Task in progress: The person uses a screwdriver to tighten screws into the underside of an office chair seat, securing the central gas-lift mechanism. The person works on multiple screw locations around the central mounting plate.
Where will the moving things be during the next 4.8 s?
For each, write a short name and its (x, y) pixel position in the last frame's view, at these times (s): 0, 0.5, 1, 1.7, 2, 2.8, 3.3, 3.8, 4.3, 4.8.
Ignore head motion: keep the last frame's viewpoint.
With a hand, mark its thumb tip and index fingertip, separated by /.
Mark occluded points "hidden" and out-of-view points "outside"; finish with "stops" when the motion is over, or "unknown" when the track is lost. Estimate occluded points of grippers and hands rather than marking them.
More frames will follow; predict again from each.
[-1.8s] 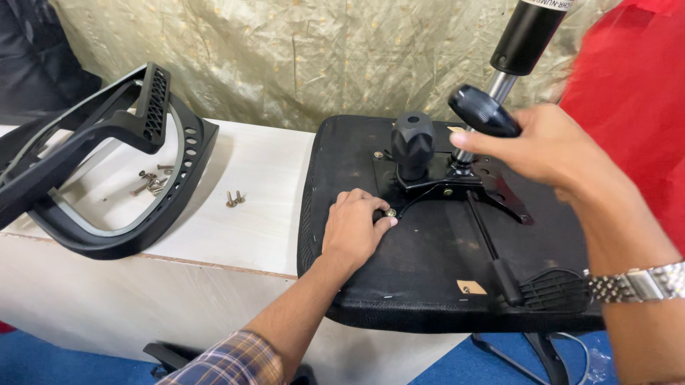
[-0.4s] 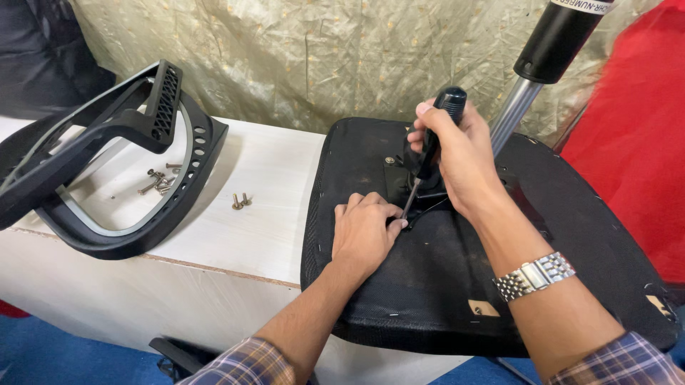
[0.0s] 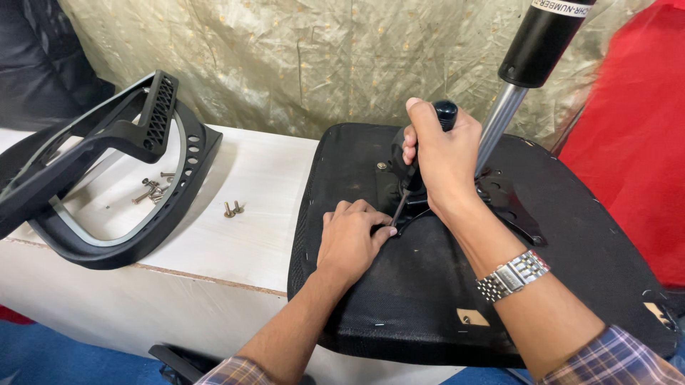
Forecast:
black-handled screwdriver: (422, 160) (412, 152) (414, 156) (415, 154) (397, 155) (399, 145) (408, 150) (415, 151) (411, 148) (401, 145)
small metal screw: (392, 227) (386, 224) (380, 226) (381, 224) (377, 221) stops
right hand: (413, 100)/(414, 121) (406, 108)/(422, 101) (422, 81)/(427, 101) (421, 81)/(423, 100) (398, 95)/(407, 120) (413, 74)/(416, 88) (424, 65)/(419, 103) (436, 70)/(427, 95) (431, 71)/(426, 89) (414, 64)/(408, 85)

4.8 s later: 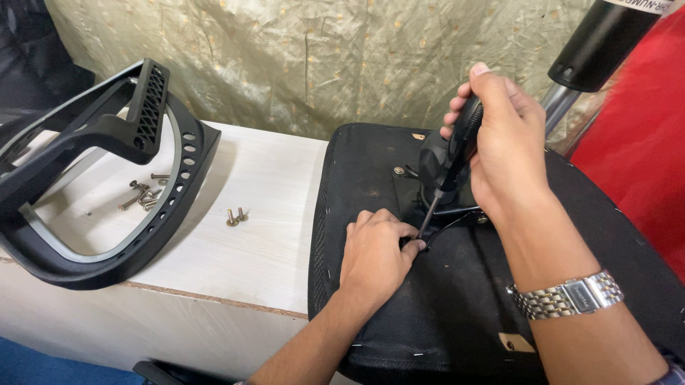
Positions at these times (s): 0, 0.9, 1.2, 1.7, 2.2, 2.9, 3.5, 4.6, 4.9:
right hand: (478, 70)/(466, 93) (449, 84)/(457, 96) (460, 81)/(463, 94) (467, 84)/(468, 100) (462, 75)/(461, 102) (478, 68)/(459, 90) (483, 68)/(475, 99) (488, 58)/(471, 92) (468, 70)/(455, 95)

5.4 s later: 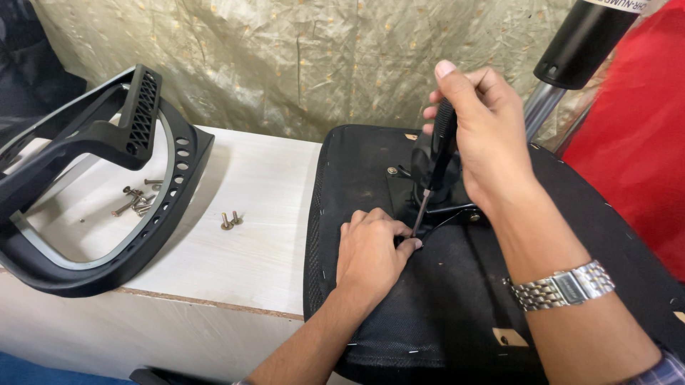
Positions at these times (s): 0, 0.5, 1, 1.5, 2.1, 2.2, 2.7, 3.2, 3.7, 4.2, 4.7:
black-handled screwdriver: (438, 158) (449, 159) (444, 160) (455, 161) (445, 161) (438, 162) (439, 163) (448, 160) (440, 162) (443, 157) (454, 161)
right hand: (445, 72)/(447, 97) (462, 73)/(467, 93) (457, 68)/(449, 91) (481, 68)/(472, 95) (461, 68)/(452, 98) (451, 71)/(454, 98) (449, 73)/(458, 93) (471, 76)/(466, 92) (451, 75)/(450, 102) (461, 73)/(454, 94) (475, 65)/(476, 94)

